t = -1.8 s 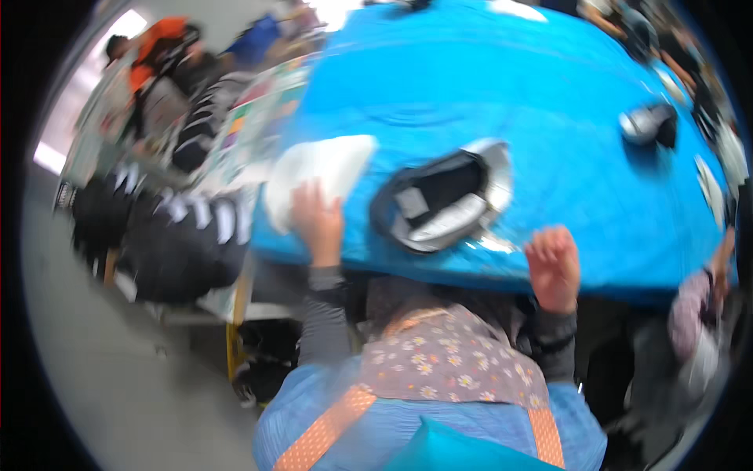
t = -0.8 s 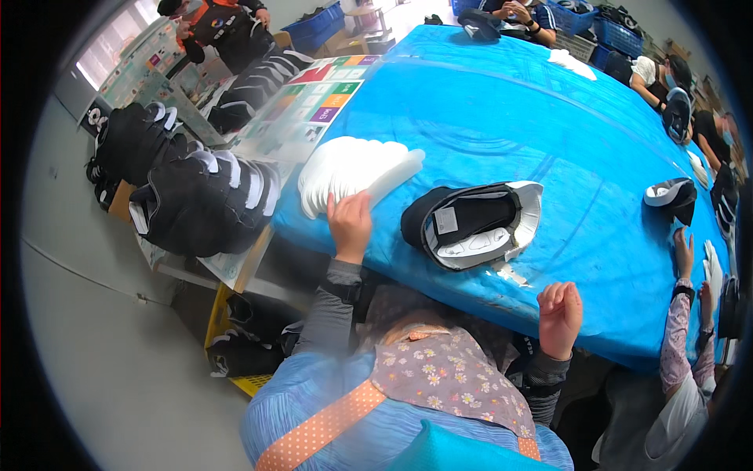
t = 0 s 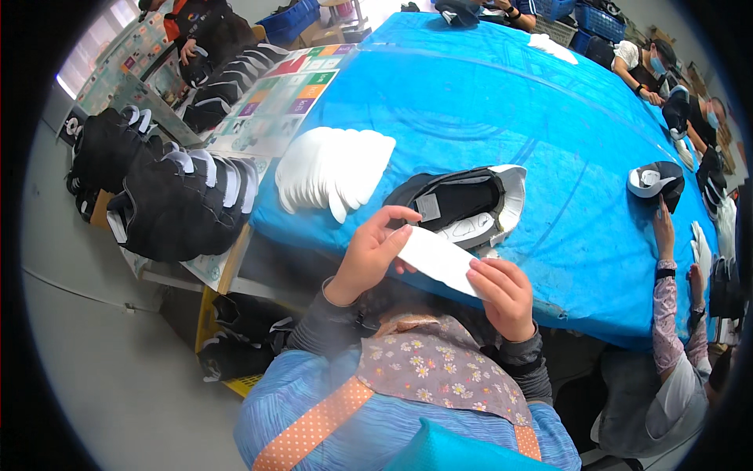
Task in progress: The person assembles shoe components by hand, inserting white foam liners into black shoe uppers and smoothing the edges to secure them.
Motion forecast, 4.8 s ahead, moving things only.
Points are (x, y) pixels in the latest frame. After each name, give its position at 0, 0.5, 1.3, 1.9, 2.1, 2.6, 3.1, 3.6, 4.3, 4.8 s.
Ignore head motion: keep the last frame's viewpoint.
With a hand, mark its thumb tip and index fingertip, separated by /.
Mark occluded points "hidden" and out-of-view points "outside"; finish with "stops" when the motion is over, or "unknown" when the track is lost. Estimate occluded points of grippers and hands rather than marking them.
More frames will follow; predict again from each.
black shoe upper: (461, 206) (461, 206) (461, 206) (461, 206) (461, 206) (430, 265) (428, 258) (441, 267) (442, 267) (447, 265)
white foam liner: (439, 259) (467, 236) (471, 248) (458, 227) (489, 222) (461, 237) (405, 253) (401, 237) (401, 238) (403, 257)
left hand: (409, 230)/(416, 214) (481, 288)/(474, 198) (405, 253)/(378, 195) (379, 204)/(375, 176) (437, 272)/(396, 217) (374, 222)/(379, 179) (377, 236)/(392, 193) (389, 239)/(406, 196) (391, 243)/(408, 198) (404, 247)/(406, 207)
right hand: (478, 283)/(474, 273) (477, 287)/(469, 262) (480, 286)/(509, 235) (474, 271)/(511, 221) (490, 254)/(514, 222) (473, 286)/(515, 226) (415, 294)/(447, 247) (416, 278)/(448, 236) (414, 276)/(448, 231) (413, 276)/(444, 245)

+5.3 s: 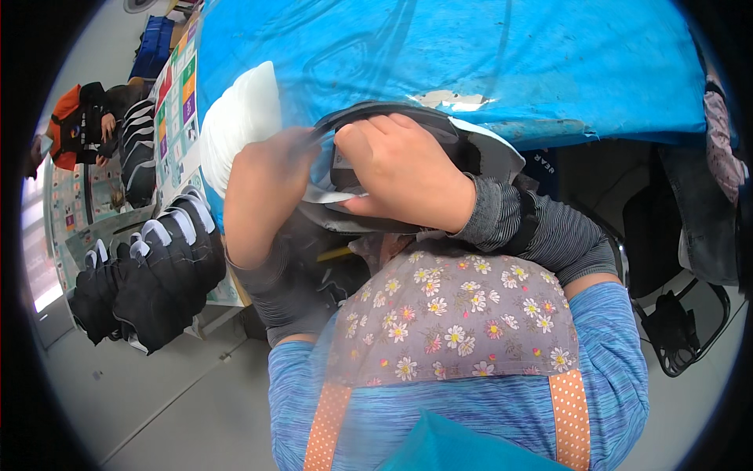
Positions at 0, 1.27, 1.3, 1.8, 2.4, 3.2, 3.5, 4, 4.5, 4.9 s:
black shoe upper: (376, 165) (396, 133) (397, 125) (409, 120) (426, 116) (426, 151) (435, 159) (429, 159) (415, 151) (418, 143)
white foam liner: (324, 194) (314, 171) (312, 168) hidden hidden hidden hidden hidden hidden hidden
left hand: (311, 147)/(311, 137) (303, 113)/(308, 93) (291, 116)/(305, 93) (240, 142)/(290, 103) (246, 145)/(293, 102) (290, 134)/(294, 85) (282, 109)/(289, 87) (306, 103)/(304, 88) (313, 94)/(306, 86) (318, 93)/(313, 82)
right hand: (352, 196)/(351, 147) (346, 188)/(338, 166) (344, 186)/(335, 167) (352, 187)/(324, 170) (354, 185)/(324, 166) (351, 88)/(350, 81) (352, 103)/(347, 98) (344, 68)/(345, 67) (334, 67)/(335, 61) (353, 50)/(360, 44)

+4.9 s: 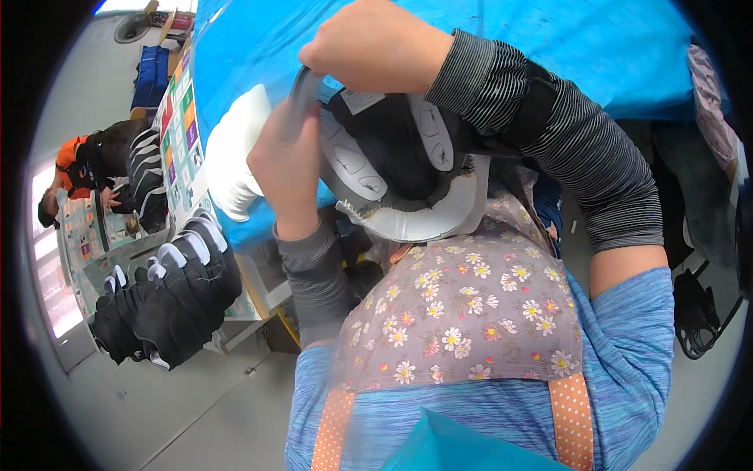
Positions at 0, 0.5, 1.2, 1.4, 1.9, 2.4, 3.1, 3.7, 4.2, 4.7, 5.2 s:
black shoe upper: (394, 151) (396, 160) (410, 147) (421, 143) (425, 138) (420, 142) (394, 144) (349, 126) (371, 118) (357, 122) (372, 135)
left hand: (304, 112)/(300, 102) (300, 129)/(296, 112) (333, 76)/(329, 67) (346, 64)/(342, 57) (347, 62)/(341, 59) (335, 92)/(330, 83) (315, 117)/(315, 127) (289, 107)/(292, 106) (293, 97)/(304, 85) (280, 133)/(278, 122) (324, 119)/(299, 97)
right hand: (329, 67)/(336, 60) (328, 84)/(324, 79) (374, 54)/(378, 45) (389, 49)/(397, 41) (408, 50)/(411, 37) (429, 51)/(435, 49) (419, 79)/(426, 78) (357, 114)/(372, 71) (459, 3)/(385, 42) (443, 67)/(436, 90) (384, 95)/(365, 49)

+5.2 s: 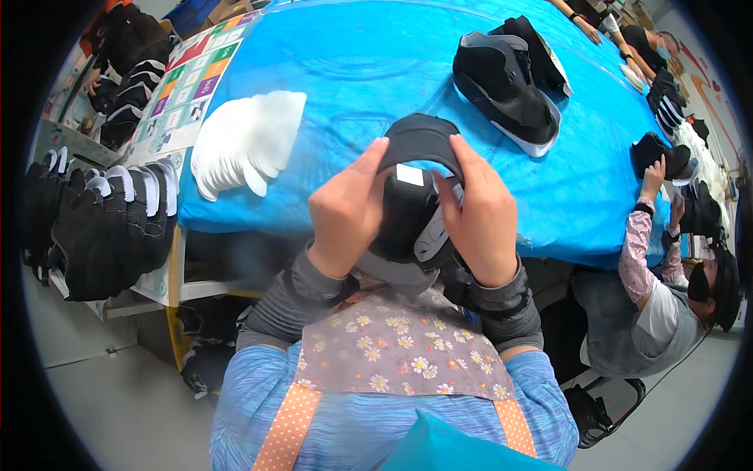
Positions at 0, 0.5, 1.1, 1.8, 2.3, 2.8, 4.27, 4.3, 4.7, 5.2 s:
black shoe upper: (414, 200) (409, 213) (302, 113) (70, 287) (61, 263) (74, 262) (73, 256) stops
white foam liner: (282, 132) (282, 132) (282, 132) hidden hidden hidden (287, 122) (287, 120) (252, 113) (405, 226)
left hand: (381, 167)/(380, 139) (394, 175)/(398, 146) (159, 259)/(111, 298) (105, 253)/(77, 268) unknown
right hand: (438, 179)/(451, 144) (453, 179)/(465, 145) (411, 1)/outside (50, 312)/(42, 286) unknown

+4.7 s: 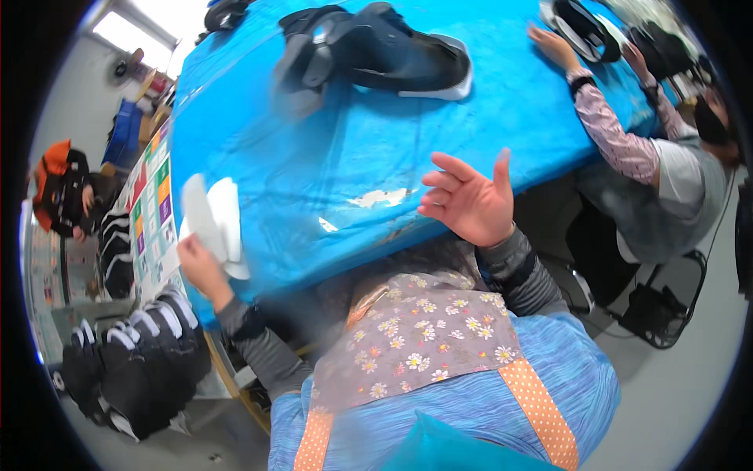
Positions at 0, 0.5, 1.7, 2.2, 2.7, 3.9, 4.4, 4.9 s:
white foam liner: (202, 218) (355, 249) (410, 181) (406, 182) (401, 185) (385, 223) (288, 253) (287, 260)
black shoe upper: (306, 65) (306, 65) (270, 72) (299, 74) (294, 76) (346, 206) (345, 242) (349, 243)
left hand: (195, 236)/(195, 238) (327, 247)/(329, 226) (276, 115)/(250, 102) (327, 143)/(334, 156) (268, 101)/(274, 110) (270, 189)/(280, 160) (261, 244)/(279, 203) (260, 257)/(280, 203)
right hand: (511, 150)/(432, 155) (386, 232)/(367, 198) (410, 200)/(424, 169) (409, 209)/(427, 165) (406, 213)/(422, 163) (404, 252)/(411, 175) (334, 272)/(323, 214) (329, 278)/(322, 226)

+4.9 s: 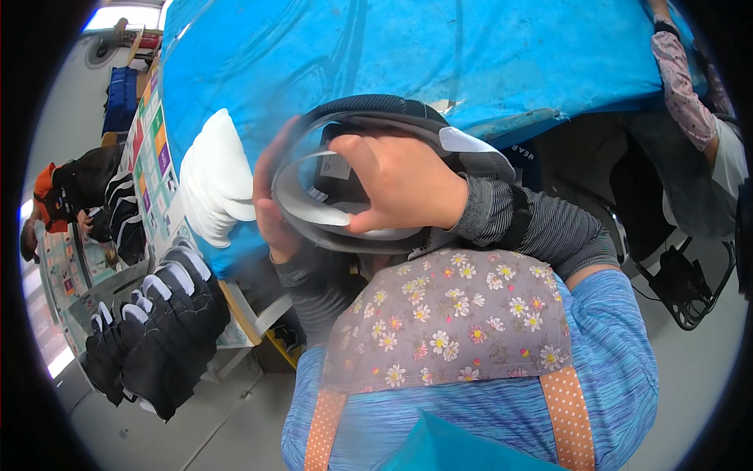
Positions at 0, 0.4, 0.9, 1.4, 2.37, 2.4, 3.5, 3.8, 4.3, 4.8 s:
white foam liner: (296, 198) (297, 195) (296, 203) (307, 209) (302, 210) (302, 211) hidden hidden hidden hidden
black shoe upper: (379, 174) (382, 170) (384, 175) (385, 173) (387, 169) (387, 168) (412, 131) (413, 130) (399, 154) (382, 172)
left hand: (257, 204)/(281, 128) (259, 202)/(286, 125) (234, 232)/(279, 130) (297, 175)/(278, 138) (271, 155)/(261, 155) (269, 154)/(260, 154) (264, 158)/(271, 103) (261, 156)/(263, 105) (308, 146)/(264, 113) (287, 151)/(283, 97)
right hand: (352, 215)/(340, 150) (354, 215)/(337, 145) (343, 218)/(328, 152) (339, 217)/(324, 152) (338, 221)/(340, 175) (337, 220)/(333, 182) (335, 192)/(297, 172) (343, 202)/(312, 183) (326, 76)/(310, 67) (333, 70)/(336, 67)

